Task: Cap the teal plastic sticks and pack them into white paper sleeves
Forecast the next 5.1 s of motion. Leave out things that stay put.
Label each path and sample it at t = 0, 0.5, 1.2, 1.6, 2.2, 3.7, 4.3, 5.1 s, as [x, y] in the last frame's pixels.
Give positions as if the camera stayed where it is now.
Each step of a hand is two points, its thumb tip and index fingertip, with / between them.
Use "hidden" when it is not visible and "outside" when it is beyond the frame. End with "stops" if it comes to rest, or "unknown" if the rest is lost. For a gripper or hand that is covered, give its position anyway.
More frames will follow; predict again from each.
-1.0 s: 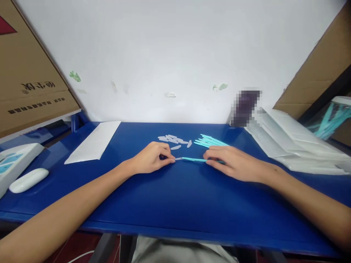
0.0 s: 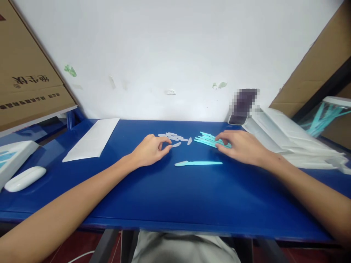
teal plastic stick: hidden [205, 145] [198, 154] [194, 151] [193, 156] [201, 162] stops
small translucent cap: [176, 145] [180, 151] [182, 154] [183, 151] [186, 155] [181, 159] stops
small translucent cap: [190, 141] [190, 141] [190, 141] [190, 141] [190, 141] [177, 146] [183, 148] [184, 151]
left hand: [171, 147]/[172, 146] [174, 152]/[175, 154] [177, 154]/[174, 158] [176, 152]/[175, 156] [181, 155]/[180, 159] [175, 151]/[174, 155] [179, 149]/[178, 151] [179, 150]/[177, 154]
right hand: [218, 144]/[217, 143] [213, 147]/[213, 151] [206, 154]/[205, 156] [207, 151]/[205, 153] [201, 154]/[201, 156] [213, 160]/[218, 164] [217, 157]/[222, 161] [214, 155]/[218, 160]

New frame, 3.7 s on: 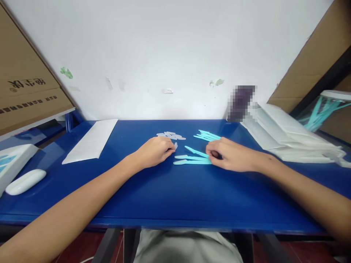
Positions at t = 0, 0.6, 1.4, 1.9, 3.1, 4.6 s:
teal plastic stick: [199, 153] [203, 148] [203, 151] [204, 151] [201, 160] [201, 160]
teal plastic stick: hidden hidden hidden hidden [209, 140] [196, 155]
small translucent cap: [175, 145] [182, 147] [183, 150] [183, 151] [182, 155] [182, 155]
left hand: [174, 150]/[173, 154] [177, 148]/[177, 150] [178, 149]/[176, 153] [178, 150]/[176, 154] [173, 144]/[181, 137] [174, 147]/[175, 148]
right hand: [212, 158]/[216, 162] [215, 155]/[221, 158] [212, 153]/[216, 158] [214, 151]/[218, 156] [219, 144]/[218, 145] [204, 155]/[205, 161]

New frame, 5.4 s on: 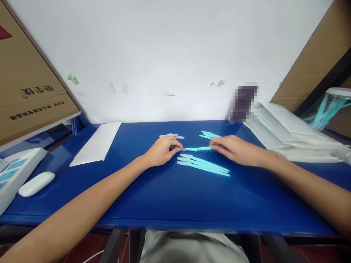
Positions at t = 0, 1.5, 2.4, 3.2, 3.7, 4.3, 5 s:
teal plastic stick: [201, 149] [204, 159] stops
teal plastic stick: hidden [214, 139] [199, 153] [200, 158] [200, 158] [201, 159] [200, 150]
small translucent cap: [184, 149] [186, 156] stops
small translucent cap: hidden [174, 141] [178, 152] [178, 149] [175, 147] [177, 147] [179, 146]
left hand: [180, 149]/[184, 150] [169, 141]/[174, 140] [175, 150]/[178, 153] [178, 149]/[174, 150] [173, 148]/[169, 152] [174, 142]/[179, 137] [176, 147]/[178, 147]
right hand: [213, 147]/[214, 152] [224, 142]/[225, 143] [213, 156]/[213, 160] [215, 165]/[215, 169] [214, 165]/[214, 168] [214, 162]/[214, 165] [213, 153]/[210, 155]

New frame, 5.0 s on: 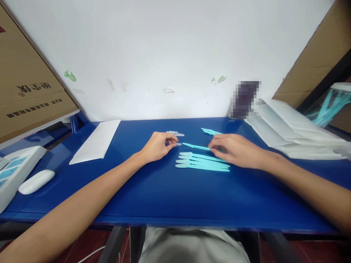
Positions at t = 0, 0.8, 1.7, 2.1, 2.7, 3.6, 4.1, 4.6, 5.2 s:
teal plastic stick: hidden hidden hidden [215, 134] [215, 131] [203, 149] [203, 146] stops
small translucent cap: [178, 144] [184, 147] stops
small translucent cap: hidden hidden hidden [172, 138] [170, 140] [178, 143] [179, 143] [179, 144] [181, 145]
left hand: [176, 144]/[178, 144] [181, 147]/[182, 146] [167, 137]/[169, 134] [167, 138]/[169, 138] [168, 141]/[176, 139] [173, 143]/[180, 144] [177, 144]/[180, 143] [175, 144]/[179, 144] [177, 144]/[179, 147]
right hand: [213, 150]/[210, 153] [209, 147]/[206, 151] [227, 138]/[227, 138] [228, 138]/[227, 141] [226, 136]/[227, 138] [217, 153]/[216, 154] [213, 148]/[215, 150] stops

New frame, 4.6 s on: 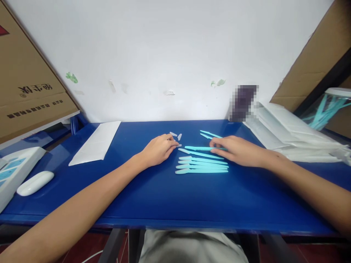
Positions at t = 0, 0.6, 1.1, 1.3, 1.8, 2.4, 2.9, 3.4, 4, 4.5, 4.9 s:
teal plastic stick: [203, 148] [203, 147] [203, 148] [203, 148] [203, 148] [205, 148] [205, 148] [205, 147] [205, 147] [198, 142] [197, 140]
small translucent cap: [179, 145] [181, 147] [182, 148] [182, 147] [181, 147] [181, 147] [181, 147] [180, 146] [182, 147] [186, 150] [187, 149]
left hand: [175, 146]/[179, 146] [177, 145]/[179, 149] [177, 146]/[180, 149] [177, 146]/[179, 149] [176, 146]/[179, 149] [175, 146]/[177, 149] [175, 147]/[177, 149] [174, 146]/[177, 149] [176, 146]/[179, 149] [182, 148]/[184, 152] [182, 147]/[184, 151]
right hand: [211, 150]/[214, 152] [211, 150]/[214, 151] [211, 150]/[213, 151] [211, 150]/[214, 152] [210, 150]/[214, 151] [210, 150]/[218, 150] [211, 150]/[220, 149] [211, 150]/[221, 149] [209, 151]/[220, 149] [201, 144]/[212, 148] [199, 142]/[209, 147]

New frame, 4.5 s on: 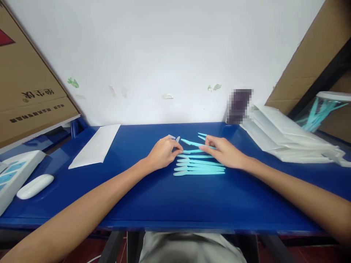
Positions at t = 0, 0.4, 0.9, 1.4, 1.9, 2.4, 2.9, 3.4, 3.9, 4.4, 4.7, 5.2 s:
teal plastic stick: [196, 145] [194, 143] [210, 131] [205, 139] [199, 151] [201, 147] [200, 148] [198, 147] [198, 147] [196, 150] [199, 152] [199, 152]
teal plastic stick: [203, 138] [203, 138] [203, 138] [203, 138] [203, 138] [203, 138] [203, 138] [203, 138] [203, 138] [203, 138] [210, 141] [205, 140]
small translucent cap: [185, 152] [185, 151] hidden hidden hidden hidden [178, 147] [180, 148] [181, 149] [185, 149] [183, 150] [183, 150]
small translucent cap: [178, 138] [178, 138] [178, 138] hidden hidden hidden hidden hidden hidden hidden [170, 142] [170, 142]
left hand: [181, 150]/[182, 154] [180, 149]/[182, 153] [178, 146]/[180, 148] [172, 146]/[181, 146] [173, 147]/[178, 150] [173, 148]/[182, 150] [176, 148]/[173, 148] [176, 147]/[178, 149] [177, 148]/[178, 150] [182, 146]/[184, 147] [168, 140]/[171, 139] [165, 143]/[167, 145]
right hand: [199, 146]/[209, 150] [197, 144]/[207, 149] [215, 134]/[219, 140] [212, 142]/[215, 147] [208, 151]/[206, 155] [209, 148]/[208, 152] [208, 148]/[205, 149] [207, 147]/[204, 148] [208, 147]/[204, 149] [202, 144]/[200, 146] [218, 143]/[218, 143] [216, 140]/[216, 144]

